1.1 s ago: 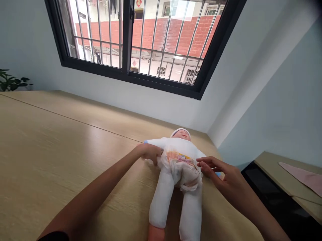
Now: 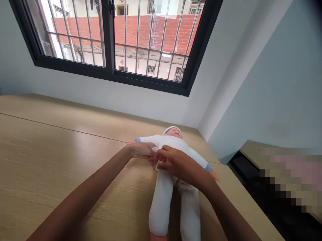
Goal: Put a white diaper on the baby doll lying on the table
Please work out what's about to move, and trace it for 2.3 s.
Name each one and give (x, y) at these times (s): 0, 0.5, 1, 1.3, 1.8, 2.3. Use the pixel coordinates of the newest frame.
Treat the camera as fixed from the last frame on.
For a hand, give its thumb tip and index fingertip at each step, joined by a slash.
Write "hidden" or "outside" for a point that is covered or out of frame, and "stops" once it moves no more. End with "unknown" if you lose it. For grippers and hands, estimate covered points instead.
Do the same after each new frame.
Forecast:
white diaper: (176, 175) (180, 168) (183, 170) (182, 170) (184, 170) (182, 171)
left hand: (160, 162)/(160, 163) (163, 152)/(165, 152) (176, 156)/(172, 159) (179, 160)/(172, 157) (183, 156)/(175, 156) (178, 159)/(169, 157)
right hand: (160, 164)/(154, 163) (171, 146)/(175, 150) (183, 155)/(190, 158) (185, 160)/(190, 161) (184, 160)/(190, 161) (182, 164)/(189, 161)

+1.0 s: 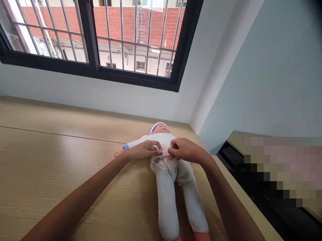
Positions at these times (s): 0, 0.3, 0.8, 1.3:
left hand: (165, 153)/(161, 156) (167, 156)/(161, 154) (171, 152)/(165, 153) (167, 156)/(159, 154)
right hand: (172, 151)/(178, 153) (174, 155)/(178, 157) (173, 156)/(179, 156) (171, 160)/(178, 156)

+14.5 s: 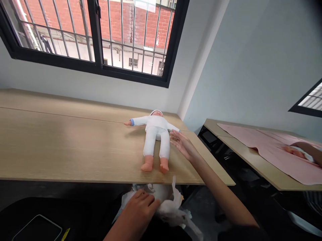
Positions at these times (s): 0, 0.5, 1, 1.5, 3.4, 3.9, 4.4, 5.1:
white diaper: (164, 206) (172, 191) (220, 129) (191, 167) hidden hidden (158, 147) (159, 153)
left hand: (154, 205)/(158, 210) (160, 180)/(156, 170) (136, 162)/(133, 162) (148, 147)/(150, 147) (158, 136)/(170, 145) (160, 136)/(172, 142) (156, 159)/(166, 162) (146, 172)/(165, 167)

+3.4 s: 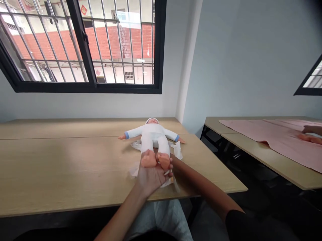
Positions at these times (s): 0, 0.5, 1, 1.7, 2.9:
white diaper: hidden hidden (157, 159) (156, 165) (157, 166)
left hand: (151, 149)/(163, 157) (152, 149)/(165, 154) (153, 174)/(163, 176) (142, 191)/(162, 183) (143, 164)/(148, 161)

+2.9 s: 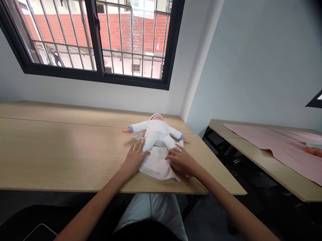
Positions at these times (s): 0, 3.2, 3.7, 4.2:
white diaper: (158, 161) (158, 136) (157, 136) (155, 136)
left hand: (144, 157)/(149, 154) (141, 120)/(139, 118) unknown
right hand: (171, 162)/(167, 161) (168, 130)/(168, 132) unknown

